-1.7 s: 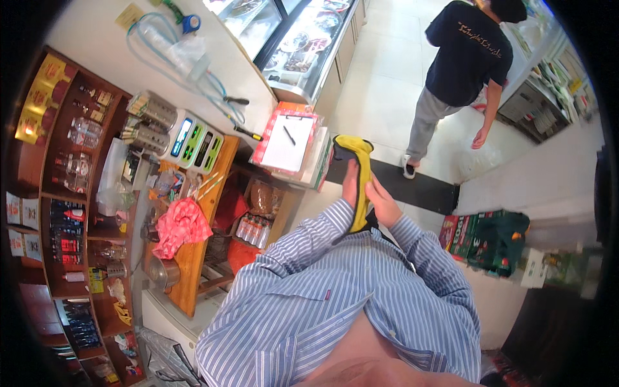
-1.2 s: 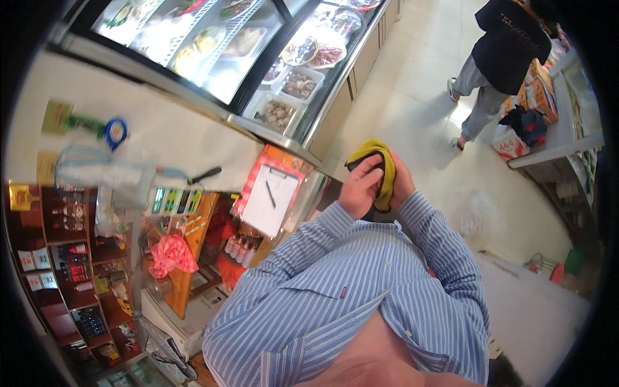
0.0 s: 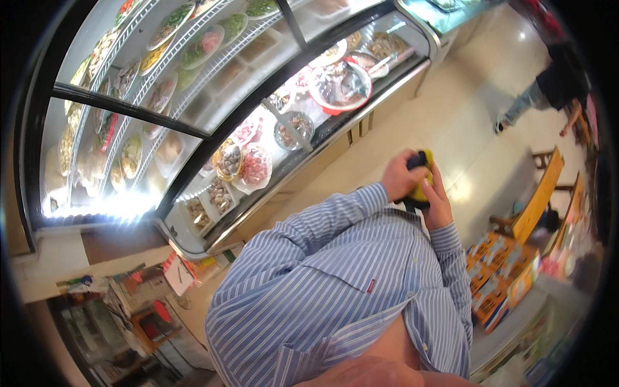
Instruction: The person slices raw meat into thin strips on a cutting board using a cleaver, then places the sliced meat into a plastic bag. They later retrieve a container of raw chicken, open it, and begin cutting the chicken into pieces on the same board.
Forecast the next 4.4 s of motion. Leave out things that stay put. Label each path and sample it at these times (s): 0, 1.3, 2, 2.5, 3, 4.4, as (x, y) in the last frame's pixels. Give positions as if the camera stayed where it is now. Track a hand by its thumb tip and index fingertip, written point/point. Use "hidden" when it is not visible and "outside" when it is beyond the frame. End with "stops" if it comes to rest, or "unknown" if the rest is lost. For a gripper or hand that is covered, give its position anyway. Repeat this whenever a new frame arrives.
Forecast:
yellow and dark grey cloth: (421, 176) (379, 226) (380, 319) (347, 329) (257, 371) hidden
left hand: (425, 173)/(418, 160) (378, 228)/(371, 236) (372, 334)/(379, 327) (344, 342)/(353, 337) (253, 370)/(259, 373) outside
right hand: (424, 180)/(426, 161) (417, 118)/(407, 114) (312, 208)/(305, 204) (231, 272)/(228, 268) (192, 353)/(191, 350) unknown

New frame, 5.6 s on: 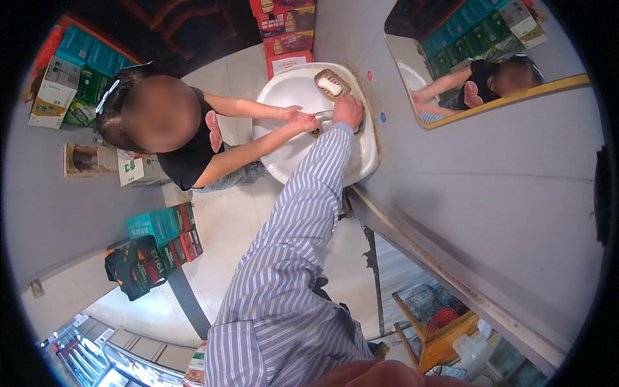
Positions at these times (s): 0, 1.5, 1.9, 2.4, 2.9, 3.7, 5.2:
yellow and dark grey cloth: hidden hidden (418, 339) (455, 349) hidden hidden (555, 112)
white plastic tub of raw meat: hidden hidden (494, 315) (494, 315) (492, 310) (558, 236) (558, 118)
left hand: (359, 109)/(354, 106) (320, 264)/(321, 256) (349, 258)/(346, 254) (483, 255)/(483, 251) (461, 223)/(458, 218) (552, 233)/(548, 224) (555, 121)/(553, 119)

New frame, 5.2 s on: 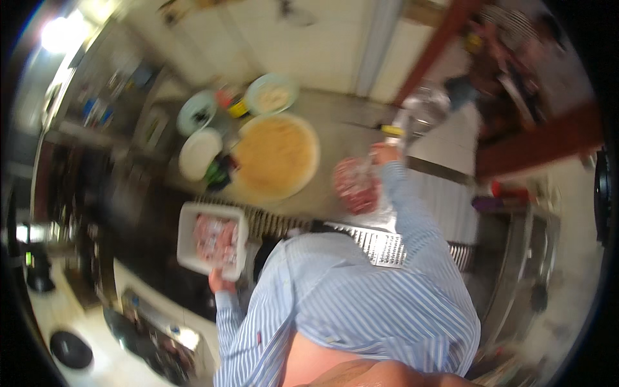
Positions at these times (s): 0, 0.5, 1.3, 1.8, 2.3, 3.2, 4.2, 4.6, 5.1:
white plastic tub of raw meat: (213, 240) (191, 226) (193, 197) (232, 158) (228, 156) (217, 155) (229, 152) stops
round cutting board: (275, 156) (270, 155) (303, 173) (309, 174) stops
cleaver with yellow and black handle: (379, 128) (379, 128) (379, 128) (379, 128) (379, 128) (373, 110) (372, 222) (327, 199) (342, 173)
raw meat piece with legs: hidden hidden hidden hidden (234, 148) (204, 148) (325, 179) (323, 179) (318, 176)
left hand: (219, 265)/(220, 257) (197, 255)/(194, 245) (184, 219)/(185, 211) (212, 156)/(206, 144) (241, 156)/(230, 146) (214, 148)/(207, 141) (295, 182)/(292, 169) (309, 168)/(315, 156) (289, 170)/(289, 169)
right hand: (373, 155)/(371, 149) (285, 181)/(284, 162) (301, 203)/(303, 186) (310, 223)/(318, 211) (398, 180)/(405, 171) (406, 128)/(402, 118) (351, 269)/(353, 268) (327, 245)/(332, 249) (346, 215)/(350, 220)

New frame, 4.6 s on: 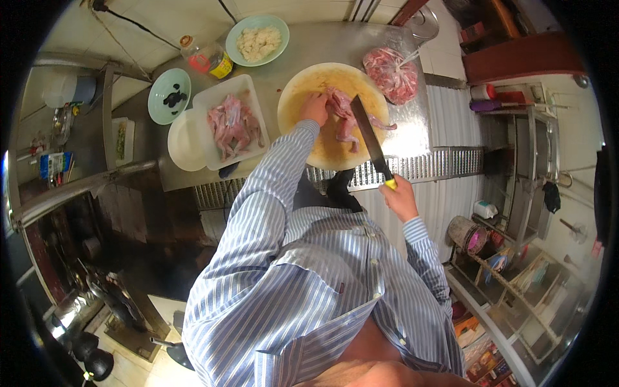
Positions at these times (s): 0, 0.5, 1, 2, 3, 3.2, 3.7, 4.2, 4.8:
cleaver with yellow and black handle: (369, 137) (380, 106) (359, 113) (355, 113) (347, 109) (360, 131) (346, 111) (335, 130) (340, 125)
raw meat piece with legs: (348, 116) (345, 114) (345, 114) (345, 111) (344, 109) (344, 111) (322, 128) (316, 128) (314, 131)
left hand: (326, 108)/(327, 93) (304, 118)/(303, 116) (317, 139)/(311, 124) (340, 132)/(330, 131) (336, 137)/(332, 133) (344, 134)/(339, 130) (310, 149)/(301, 147) (294, 147)/(287, 143) (296, 145)/(289, 143)
right hand: (382, 186)/(387, 188) (393, 149)/(396, 153) (381, 146)/(383, 144) (372, 150)/(372, 148) (361, 144)/(366, 143) (368, 162)/(372, 159) (362, 143)/(366, 140) (368, 155)/(369, 145) (375, 143)/(378, 136)

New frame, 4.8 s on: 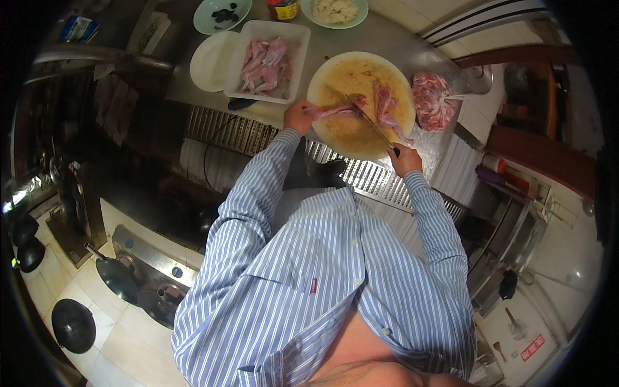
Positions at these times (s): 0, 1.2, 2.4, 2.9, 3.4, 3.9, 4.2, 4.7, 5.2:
cleaver with yellow and black handle: (366, 118) (375, 114) (363, 117) (359, 124) (354, 119) (362, 124) (372, 116) (350, 125) (348, 133)
raw meat piece with legs: (339, 110) (327, 129) (333, 118) (329, 110) (331, 124) (332, 113) (335, 110) (326, 125) (334, 111)
left hand: (315, 115)/(309, 110) (314, 139)/(311, 133) (329, 123)/(328, 115) (320, 120)/(314, 109) (316, 135)/(317, 134) (318, 125)/(318, 126) (317, 127)/(316, 127) (318, 133)/(318, 136) (325, 130)/(321, 125)
right hand: (388, 150)/(393, 146) (387, 146)/(391, 144) (369, 151)/(373, 153) (367, 149)/(370, 145) (365, 152)/(371, 153) (367, 157)/(369, 160) (365, 159)/(369, 154) (356, 159)/(363, 162) (356, 158)/(361, 156)

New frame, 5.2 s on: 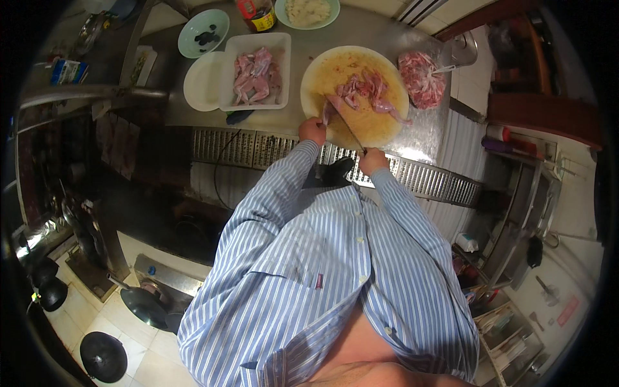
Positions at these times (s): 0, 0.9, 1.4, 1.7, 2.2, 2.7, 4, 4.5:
cleaver with yellow and black handle: (346, 126) (351, 119) (339, 121) (394, 143) (371, 159) (369, 95) (360, 139) (348, 100)
raw meat piece with legs: (329, 108) (330, 104) (316, 118) hidden hidden hidden hidden hidden
raw meat leg half: (383, 101) (383, 101) (383, 101) (383, 101) (384, 74) (359, 65) (326, 123) (324, 127)
left hand: (324, 128)/(320, 124) (316, 118)/(312, 115) (311, 123)/(309, 118) (362, 111)/(367, 106) (379, 69)/(373, 62) (348, 59)/(345, 52) (322, 127)/(322, 125) (323, 131)/(321, 127)
right hand: (358, 148)/(363, 146) (356, 148)/(362, 143) (353, 156)/(359, 156) (381, 178)/(383, 181) (383, 192)/(383, 184) (374, 130)/(377, 126) (359, 163)/(363, 159) (349, 139)/(354, 141)

